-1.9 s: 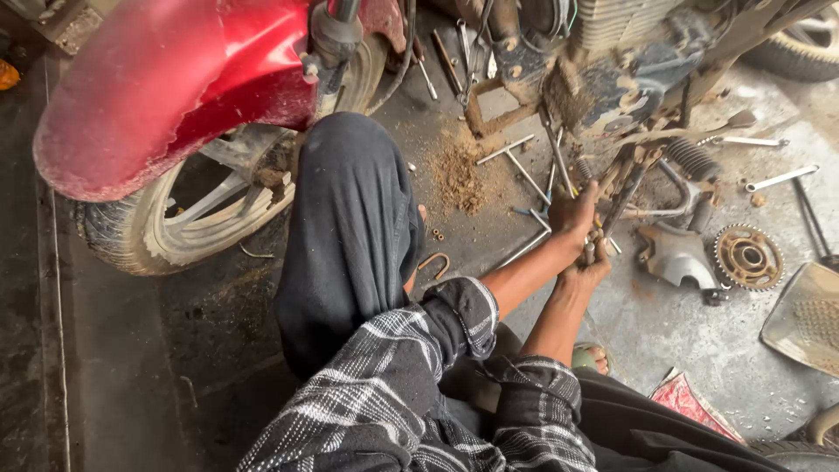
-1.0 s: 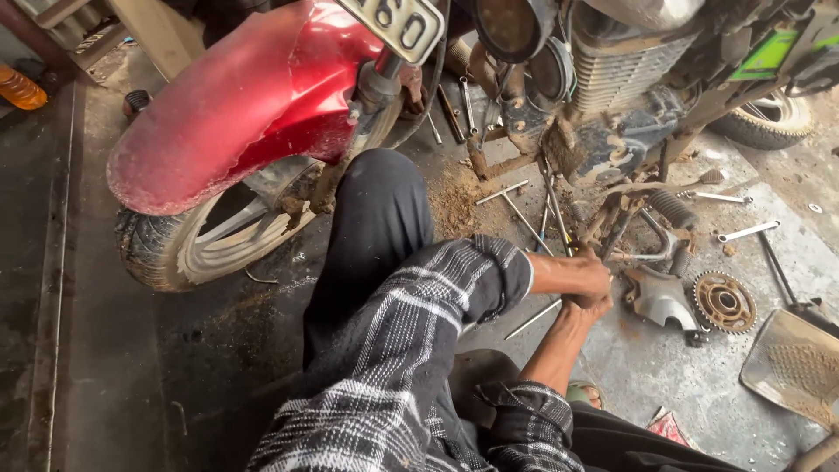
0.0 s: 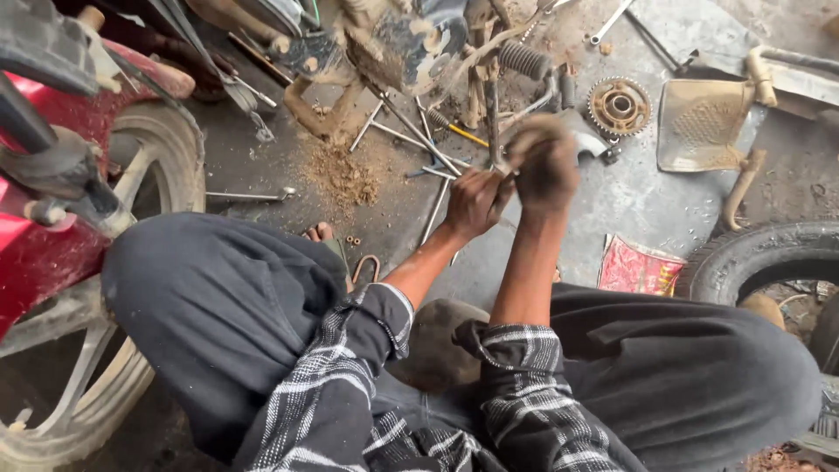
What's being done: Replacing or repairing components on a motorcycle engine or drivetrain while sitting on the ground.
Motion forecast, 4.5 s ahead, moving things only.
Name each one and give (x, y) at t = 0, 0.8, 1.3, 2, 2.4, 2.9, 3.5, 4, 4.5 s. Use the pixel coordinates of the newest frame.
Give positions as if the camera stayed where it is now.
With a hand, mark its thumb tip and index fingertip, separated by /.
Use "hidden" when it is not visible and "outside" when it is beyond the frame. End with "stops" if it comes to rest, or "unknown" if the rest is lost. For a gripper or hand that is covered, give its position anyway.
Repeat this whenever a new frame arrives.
long T-handle socket wrench: (443, 157) (448, 153) (442, 153) (436, 154) (436, 169) (452, 167) (446, 163) (438, 167) (447, 174)
left hand: (511, 185)/(502, 177) (583, 101)/(573, 114) (571, 207)/(556, 206) (480, 233)/(484, 197) (492, 221)/(492, 205) (510, 207)/(497, 201) (577, 212)/(552, 216) (506, 257)/(502, 235) (480, 241)/(504, 205)
right hand: (559, 149)/(525, 126) (478, 190)/(469, 187) (495, 191)/(490, 187) (579, 150)/(547, 149) (488, 221)/(460, 199) (518, 195)/(505, 203) (488, 199)/(479, 191) (512, 187)/(500, 175) (546, 148)/(536, 155)

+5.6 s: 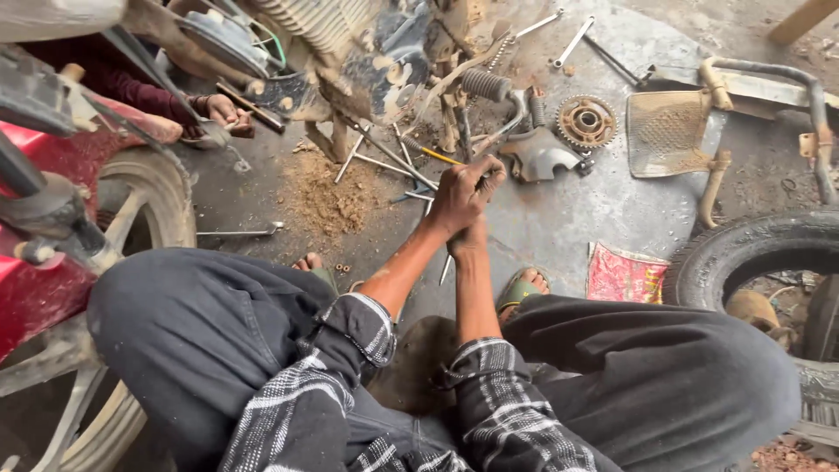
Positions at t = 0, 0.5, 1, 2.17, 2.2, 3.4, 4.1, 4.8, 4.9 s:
long T-handle socket wrench: (417, 177) (419, 167) (421, 175) (401, 184) (398, 184) (404, 198) (408, 190) (401, 186) (398, 183)
left hand: (505, 173)/(498, 171) (558, 196)/(544, 204) (543, 189)/(529, 186) (485, 241)/(470, 224) (480, 246)/(468, 228) (475, 217)/(471, 211) (541, 139)/(535, 156) (540, 223)/(525, 235) (531, 233)/(523, 240)
right hand: (471, 195)/(460, 187) (498, 222)/(480, 208) (506, 228)/(488, 212) (475, 209)/(465, 197) (477, 209)/(465, 198) (563, 162)/(533, 149) (458, 233)/(439, 227) (473, 226)/(450, 225) (476, 229)/(452, 228)

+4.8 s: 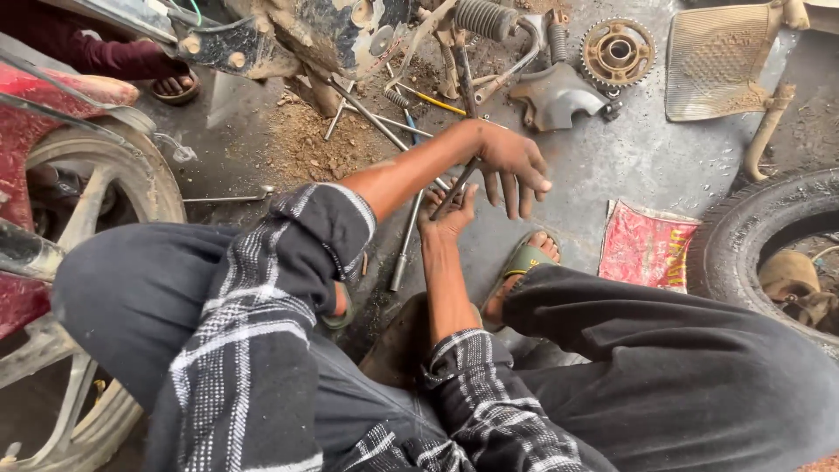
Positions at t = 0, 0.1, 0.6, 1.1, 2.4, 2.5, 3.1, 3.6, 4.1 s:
long T-handle socket wrench: (397, 142) (395, 139) (404, 156) (392, 144) (393, 122) (388, 127) (384, 147) (382, 152) (390, 142)
left hand: (551, 184)/(535, 196) (540, 195)/(532, 202) (454, 239)/(464, 185) (469, 178)/(462, 165) (529, 167)/(518, 165) (522, 173)/(514, 180) (438, 209)/(438, 183) (458, 191)/(430, 190) (549, 133)/(546, 142)
right hand: (480, 183)/(455, 182) (484, 186)/(457, 186) (559, 138)/(523, 144) (550, 99)/(493, 105) (449, 171)/(450, 161) (454, 169)/(454, 164) (481, 105)/(475, 108) (489, 149)/(465, 154) (432, 185)/(422, 176)

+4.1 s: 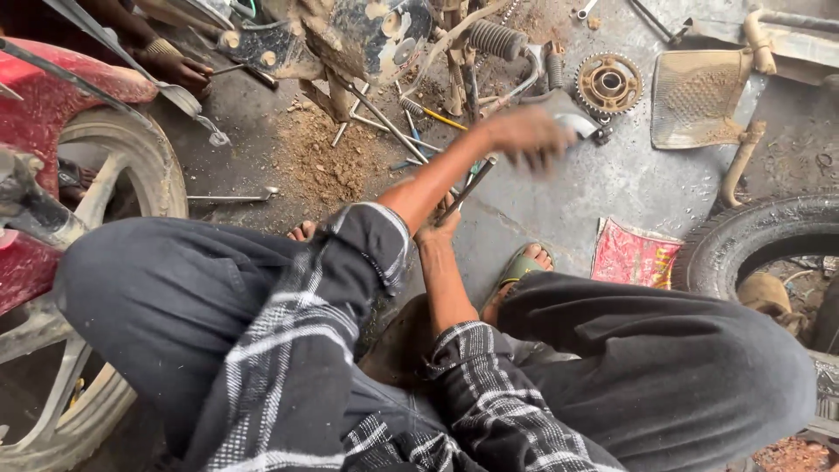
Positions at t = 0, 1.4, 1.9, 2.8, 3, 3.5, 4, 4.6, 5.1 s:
long T-handle socket wrench: (409, 147) (420, 161) (387, 192) (424, 151) (413, 148) (410, 144) (413, 141) (419, 141) (412, 131)
left hand: (570, 141)/(565, 151) (452, 231)/(449, 230) (388, 189)/(380, 194) (379, 116)/(400, 115) (370, 99)/(387, 103) (362, 94)/(378, 100) (363, 92)/(376, 99) (529, 158)/(515, 138) (500, 139)/(486, 155)
right hand: (447, 191)/(437, 181) (511, 141)/(500, 156) (423, 183)/(424, 187) (492, 152)/(461, 175) (472, 148)/(436, 171) (446, 148)/(428, 168) (442, 150)/(425, 148) (462, 157)/(469, 150) (475, 154)/(463, 164)

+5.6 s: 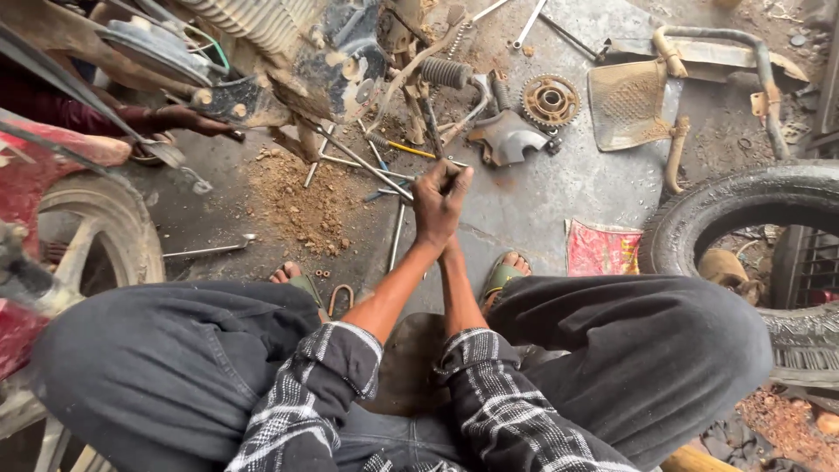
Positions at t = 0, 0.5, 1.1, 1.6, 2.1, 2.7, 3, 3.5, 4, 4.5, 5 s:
long T-handle socket wrench: (380, 176) (394, 186) (387, 195) (376, 183) (389, 191) (379, 181) (385, 176) (390, 192) (399, 209) (388, 183) (386, 183)
left hand: (469, 167)/(460, 188) (490, 141)/(486, 165) (448, 248)/(453, 228) (451, 242)/(433, 209) (444, 244)/(450, 238) (439, 195)/(431, 201) (427, 191)/(432, 192) (435, 222)/(433, 223) (442, 215)/(430, 214) (457, 211)/(443, 203) (445, 206)/(432, 207)
right hand: (434, 202)/(432, 189) (441, 211)/(432, 209) (462, 157)/(460, 117) (475, 197)/(456, 211) (472, 183)/(462, 197) (421, 196)/(401, 190) (468, 183)/(444, 205) (457, 144)/(448, 136) (482, 147)/(474, 154) (461, 156)/(454, 155) (454, 164)/(448, 162)

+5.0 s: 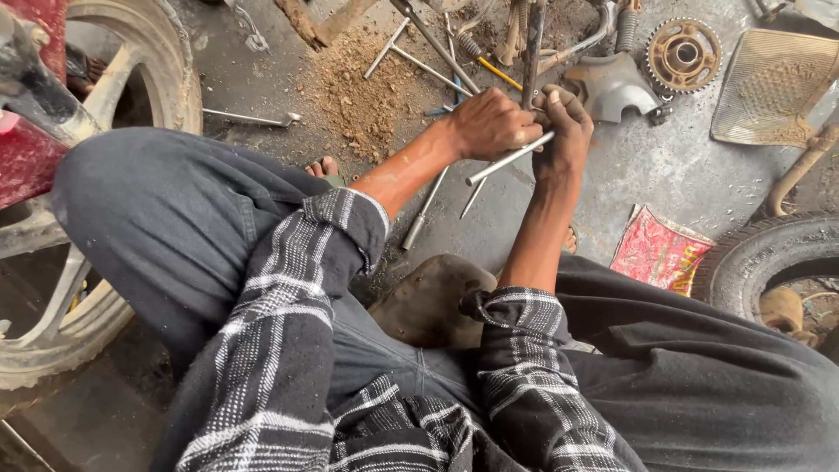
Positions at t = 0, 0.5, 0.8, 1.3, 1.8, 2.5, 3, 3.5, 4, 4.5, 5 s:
long T-handle socket wrench: (475, 90) (472, 86) (460, 112) (466, 102) (467, 99) (475, 87) (465, 107) (459, 85) (475, 116) (463, 119) (469, 115)
left hand: (533, 136)/(519, 133) (515, 116)/(506, 119) (488, 93)/(473, 97) (485, 75)/(475, 75) (491, 171)/(506, 154) (534, 136)/(522, 134) (516, 150)/(513, 151) (526, 137)/(524, 127) (502, 95)/(493, 103) (407, 41)/(432, 42) (410, 31)/(432, 30)
right hand: (557, 92)/(550, 88) (547, 102)/(539, 97) (549, 84)/(537, 76) (584, 89)/(560, 91) (583, 70)/(565, 83) (622, 104)/(603, 81) (580, 93)/(550, 99) (412, 185)/(418, 163) (545, 130)/(519, 138) (531, 102)/(526, 102) (559, 88)/(544, 112)

